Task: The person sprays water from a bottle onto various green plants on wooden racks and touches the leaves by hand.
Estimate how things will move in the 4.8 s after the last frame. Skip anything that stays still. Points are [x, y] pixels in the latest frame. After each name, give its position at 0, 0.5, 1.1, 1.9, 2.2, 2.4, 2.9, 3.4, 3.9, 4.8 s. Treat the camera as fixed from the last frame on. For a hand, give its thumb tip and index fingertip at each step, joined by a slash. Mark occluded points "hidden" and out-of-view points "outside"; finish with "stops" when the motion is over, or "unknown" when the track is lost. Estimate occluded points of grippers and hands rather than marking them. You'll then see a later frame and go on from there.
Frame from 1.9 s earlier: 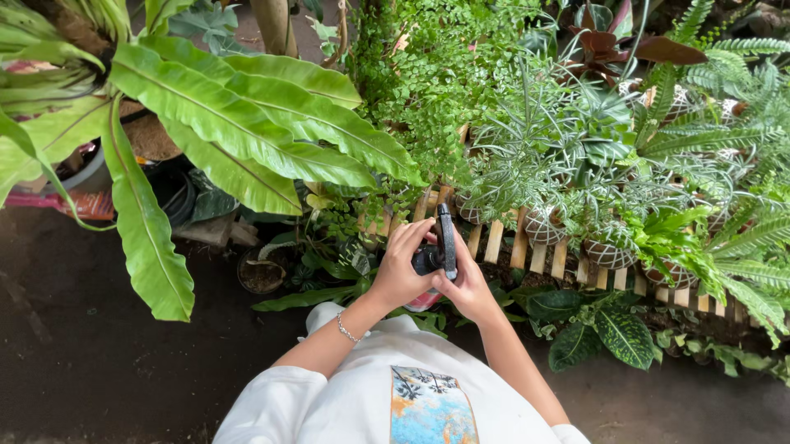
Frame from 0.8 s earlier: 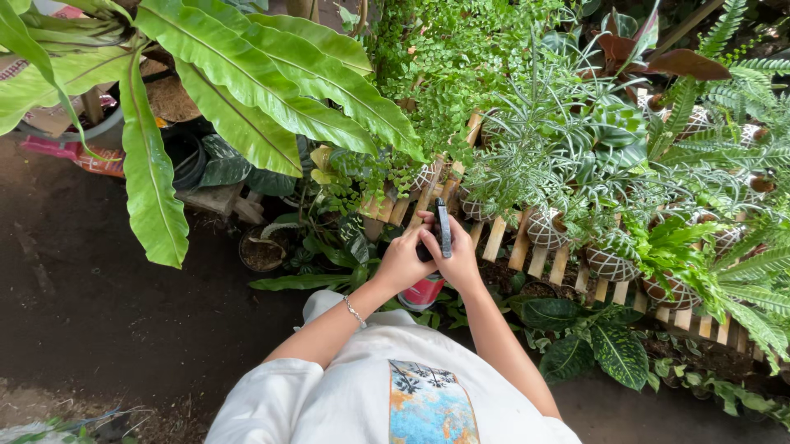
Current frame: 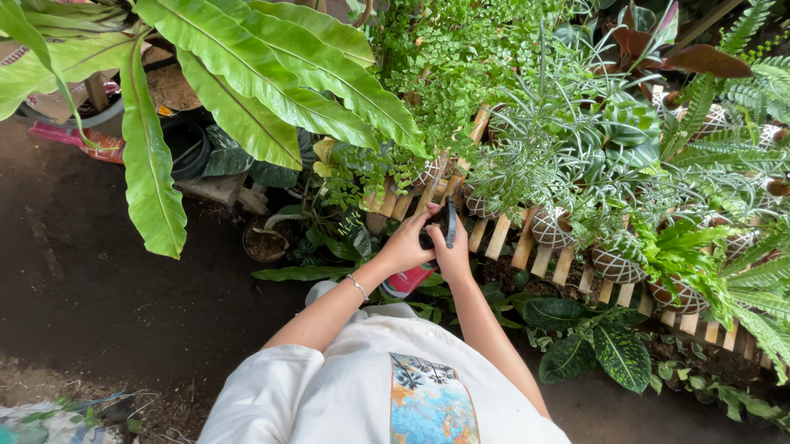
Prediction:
red and black spray bottle: [427, 248] [464, 272] [464, 278] [472, 276] [465, 283] [468, 284] [490, 283] [500, 281] [484, 282] [466, 282]
left hand: [441, 249]/[436, 209] [477, 280]/[484, 240] [476, 282]/[483, 246] [484, 284]/[491, 246] [478, 287]/[484, 248] [481, 291]/[490, 257] [503, 293]/[519, 257] [513, 291]/[529, 256] [494, 291]/[505, 257] [480, 289]/[489, 245]
right hand: [429, 228]/[431, 210] [473, 256]/[480, 239] [474, 257]/[477, 251] [482, 258]/[488, 246] [475, 265]/[478, 250] [480, 265]/[483, 262] [506, 267]/[513, 261] [517, 268]/[523, 254] [497, 266]/[501, 257] [479, 262]/[486, 246]

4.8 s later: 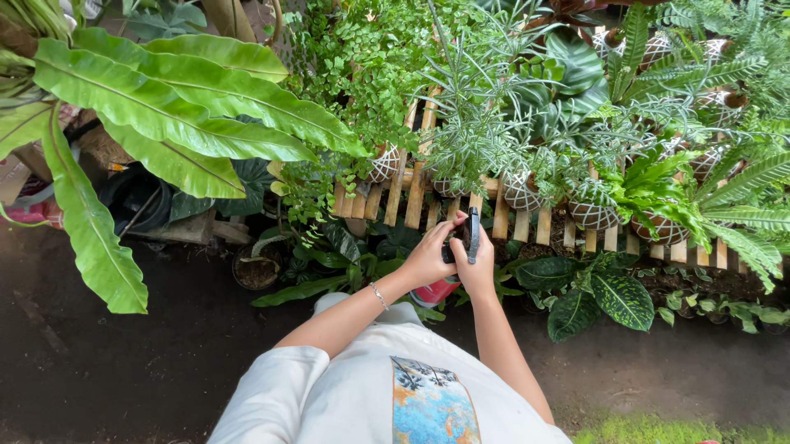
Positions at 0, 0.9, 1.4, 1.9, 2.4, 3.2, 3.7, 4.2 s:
red and black spray bottle: [449, 261] [426, 295] [447, 312] [537, 304] [609, 316] [706, 341] [774, 360] outside
left hand: [464, 265]/[462, 220] [382, 259]/[379, 240] [379, 273]/[381, 262] [490, 285]/[491, 275] [587, 290]/[587, 281] [689, 280]/[688, 270] [747, 269]/[746, 262] [781, 234]/[774, 227]
right hand: [456, 239]/[459, 221] [444, 270]/[452, 251] [468, 288]/[466, 275] [564, 276]/[563, 267] [635, 284]/[633, 278] [728, 312]/[726, 306] [771, 326]/[766, 319] outside

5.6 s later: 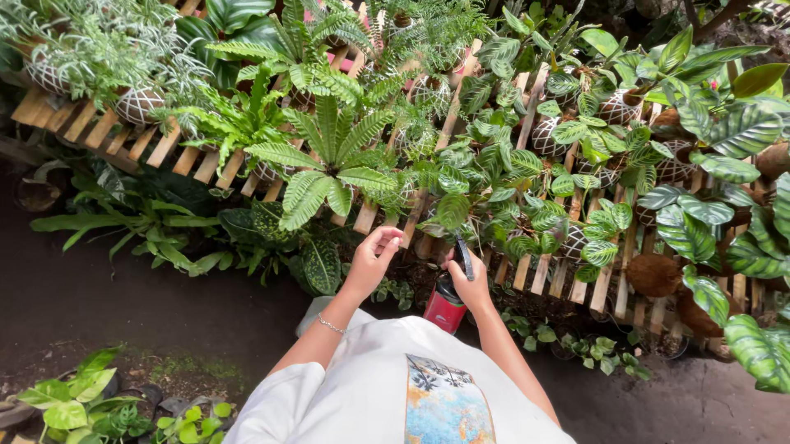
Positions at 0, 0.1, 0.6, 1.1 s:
red and black spray bottle: [449, 296] [457, 301] [473, 311] [469, 321]
left hand: [397, 241]/[401, 235] [401, 247]/[405, 241] [423, 263]/[427, 257] [418, 262]/[424, 258]
right hand: [451, 263]/[449, 258] [459, 267]/[457, 265] [478, 277]/[476, 273] [490, 282]/[487, 282]

